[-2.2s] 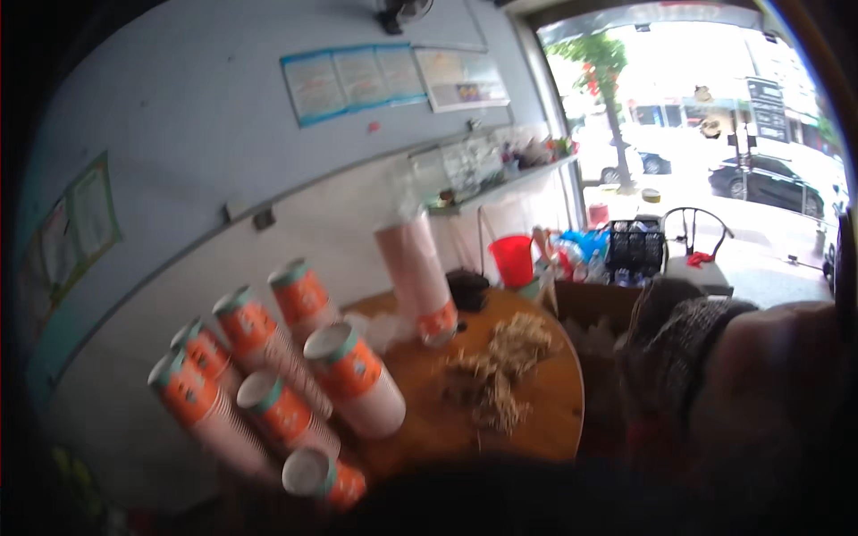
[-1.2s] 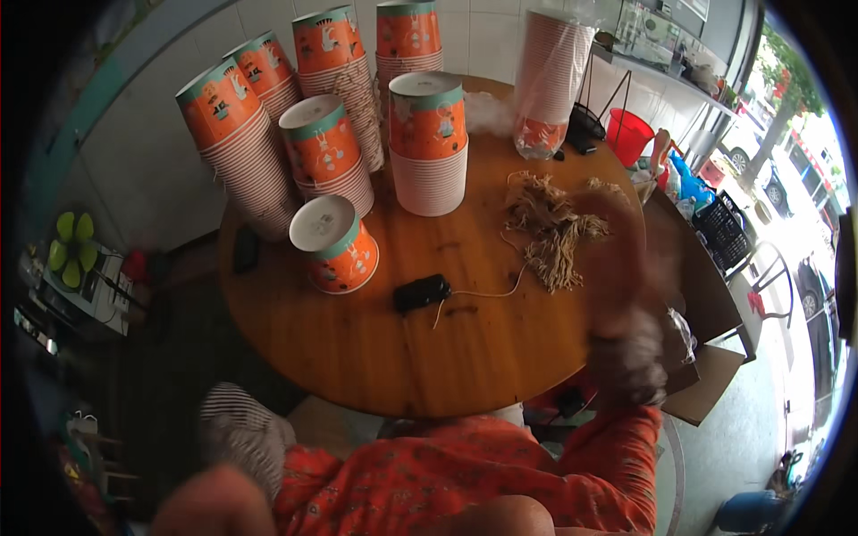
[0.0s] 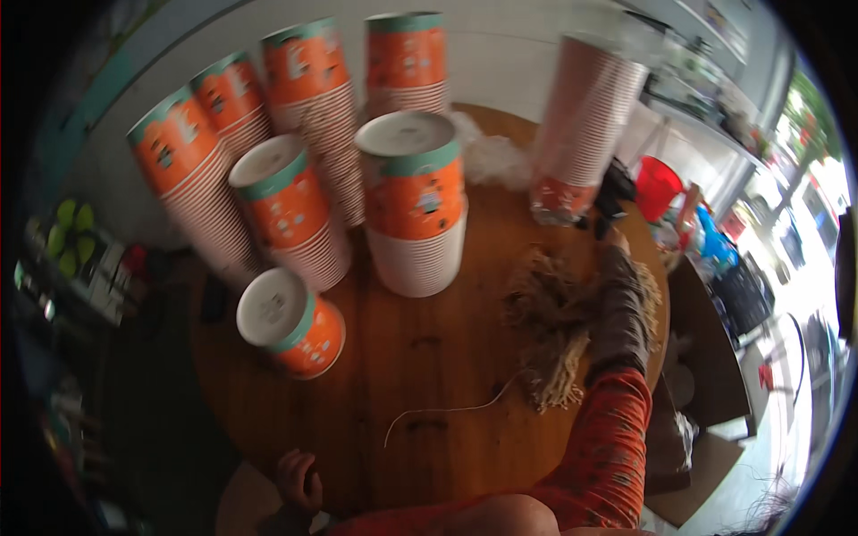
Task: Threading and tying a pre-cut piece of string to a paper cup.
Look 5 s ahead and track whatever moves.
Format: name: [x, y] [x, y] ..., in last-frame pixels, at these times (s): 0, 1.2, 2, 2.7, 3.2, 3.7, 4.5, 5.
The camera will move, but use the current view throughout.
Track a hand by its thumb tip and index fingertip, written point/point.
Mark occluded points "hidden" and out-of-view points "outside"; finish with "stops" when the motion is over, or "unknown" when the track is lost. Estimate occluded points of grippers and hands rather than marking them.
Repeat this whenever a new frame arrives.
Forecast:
orange paper cup with teal base: [292, 323] [277, 324] [274, 340] [296, 315] [341, 330] [324, 338] stops
piece of tan string: [449, 409] [449, 409] [449, 409] [505, 391] [433, 396] [396, 386] [408, 387] [409, 387]
small black device: [607, 214] [615, 230] stops
left hand: [315, 474]/[311, 460] [325, 470]/[322, 461] [276, 376]/[264, 356] [236, 324]/[236, 319] [324, 381]/[338, 376] [373, 395]/[381, 390] [390, 391]/[390, 398] [399, 398]/[397, 394]
right hand: [606, 232]/[606, 237] [326, 328]/[330, 301] [411, 411]/[407, 399] [430, 371]/[426, 369] [361, 384]/[363, 385] [397, 389]/[399, 387] [413, 403]/[414, 397] [413, 404]/[415, 396]

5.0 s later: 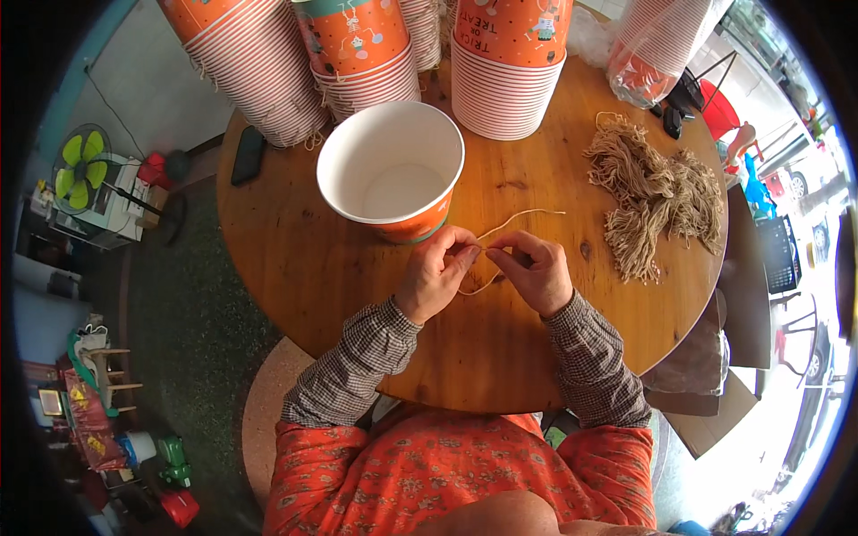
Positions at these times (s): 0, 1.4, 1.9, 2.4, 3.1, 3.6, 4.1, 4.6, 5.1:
piece of tan string: [485, 237] [511, 223] stops

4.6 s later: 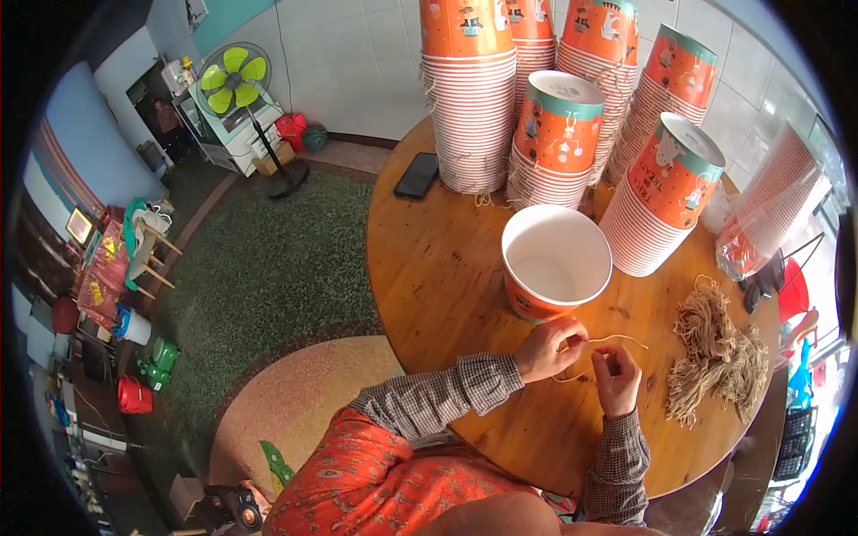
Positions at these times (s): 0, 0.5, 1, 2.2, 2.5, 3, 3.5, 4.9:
orange paper cup with teal base: [555, 264] [555, 264] [555, 264] [559, 307] [556, 316] [560, 306] [552, 308] [552, 310]
piece of tan string: [595, 339] [593, 339] [596, 343] [644, 348] [639, 347] [629, 348] [629, 351] [620, 352]
left hand: [581, 345]/[581, 339] [578, 343]/[578, 339] [577, 348]/[579, 343] [542, 322]/[546, 305] [532, 334]/[540, 319] [535, 334]/[552, 297] [505, 322]/[516, 304] [524, 303]/[530, 287]
right hand: [596, 355]/[598, 355] [595, 353]/[598, 354] [596, 356]/[597, 354] [608, 362]/[608, 363] [598, 367]/[599, 367] [583, 367]/[586, 367] [578, 375]/[584, 372] [581, 372]/[577, 369]

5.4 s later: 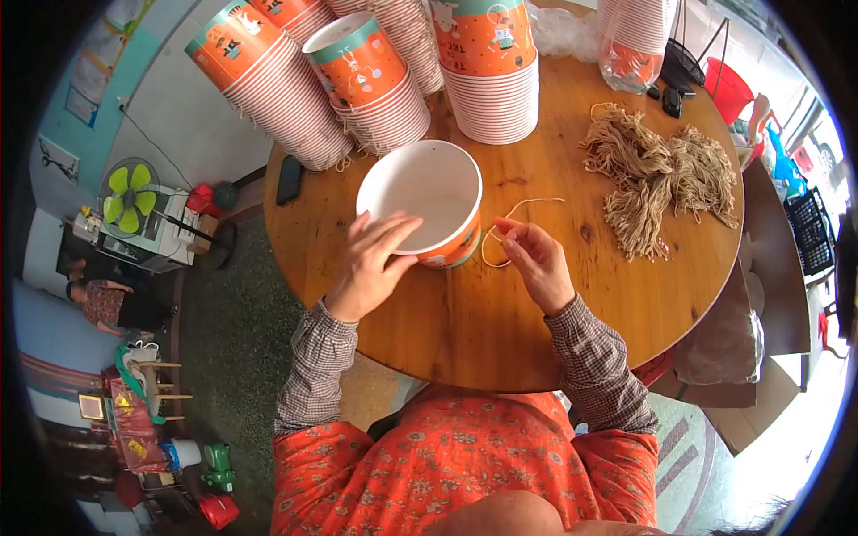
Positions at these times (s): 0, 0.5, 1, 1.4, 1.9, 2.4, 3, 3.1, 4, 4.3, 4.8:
orange paper cup with teal base: [422, 204] [416, 228] [424, 189] [429, 198] [416, 224] [426, 193] [420, 206] [428, 194] [441, 200] stops
piece of tan string: [491, 230] [501, 222] [494, 230] [516, 209] [501, 218] [499, 222] [503, 218] [504, 218] [510, 217] [510, 220] [521, 206]
left hand: [412, 256]/[419, 219] [382, 224]/[379, 206] [448, 247]/[443, 179] [406, 221]/[400, 213] [374, 238]/[373, 223] [398, 242]/[408, 202] [397, 219]/[396, 200] [431, 239]/[433, 197] [418, 226]/[413, 215] [418, 231]/[414, 220] [456, 237]/[459, 219]
right hand: [508, 240]/[507, 240] [458, 257]/[456, 256] [493, 235]/[492, 236] [487, 235]/[488, 234] [464, 255]/[465, 251] [492, 257]/[491, 254] [487, 253]/[487, 252] [494, 252]/[494, 251] [493, 217]/[493, 215] [491, 221]/[493, 219] [493, 231]/[497, 226]

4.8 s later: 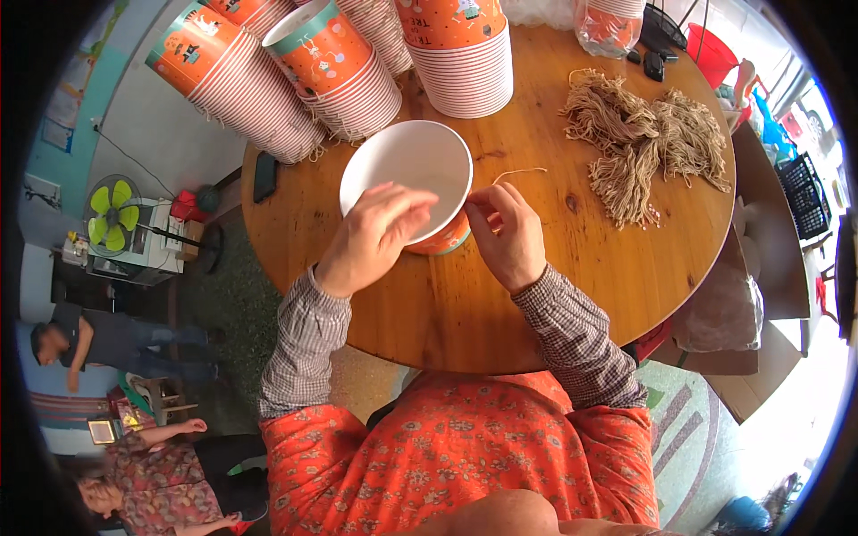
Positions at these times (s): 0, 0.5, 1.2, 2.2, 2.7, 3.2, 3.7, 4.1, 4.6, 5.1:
orange paper cup with teal base: [409, 185] [406, 183] [430, 191] stops
piece of tan string: [497, 180] [497, 179] [500, 189] [498, 226] [508, 214] [495, 205] [495, 213] [498, 237] [502, 203] [495, 204]
left hand: [429, 218]/[431, 200] [446, 189]/[452, 183] [458, 183]/[462, 174] [485, 204]/[487, 208] [482, 207]/[483, 206] [489, 188]/[495, 194] [481, 191]/[488, 194] [482, 195]/[489, 195] [490, 197]/[494, 190] [485, 204]/[484, 196]
right hand: [470, 209]/[474, 203] [470, 204]/[474, 195] [522, 201]/[528, 196] [509, 202]/[505, 189] [525, 187]/[525, 184] [510, 203]/[506, 193] [502, 194]/[496, 193] [502, 205]/[502, 190] [506, 207]/[510, 199] [502, 212]/[507, 200]

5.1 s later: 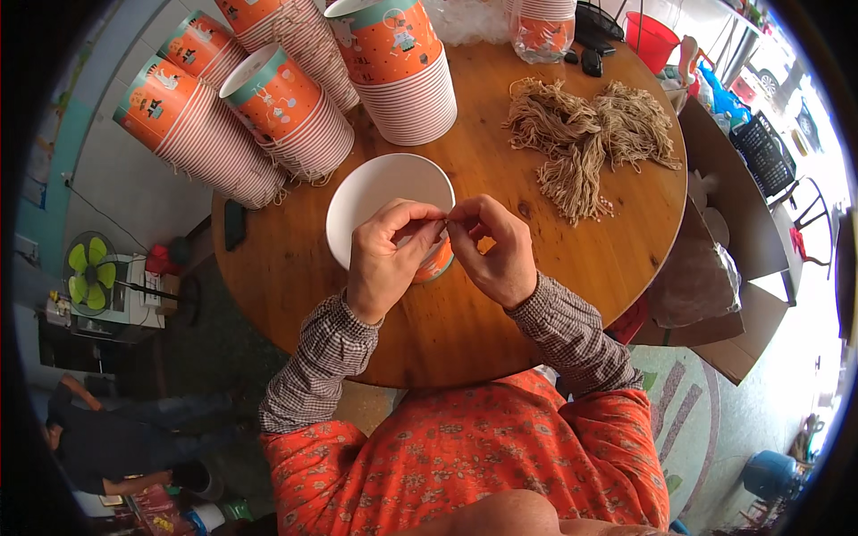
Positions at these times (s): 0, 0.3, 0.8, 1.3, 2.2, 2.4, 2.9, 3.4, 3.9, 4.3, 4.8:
orange paper cup with teal base: [391, 216] [391, 216] [391, 216] [391, 216] [391, 216] [391, 216] [399, 227] [398, 252] [398, 231] [377, 217] [377, 217]
piece of tan string: [446, 222] [443, 224] [443, 238] [456, 223] [453, 240] [446, 237] [479, 229] [472, 273] [461, 240] [436, 210] [442, 216]
left hand: [437, 224]/[435, 217] [431, 223]/[432, 219] [428, 214]/[444, 216] [445, 228]/[453, 227] [448, 241]/[443, 229] [450, 245]/[448, 233] [445, 272]/[442, 266] [428, 304]/[425, 302] [362, 289]/[368, 286] [342, 248]/[343, 230] [425, 212]/[450, 224]
right hand: [453, 229]/[456, 217] [452, 227]/[452, 216] [452, 231]/[449, 219] [469, 208]/[466, 204] [462, 223]/[464, 218] [458, 233]/[462, 225] [492, 190]/[494, 167] [511, 218]/[509, 202] [658, 130]/[644, 115] [535, 147]/[522, 134] [484, 169]/[468, 160]

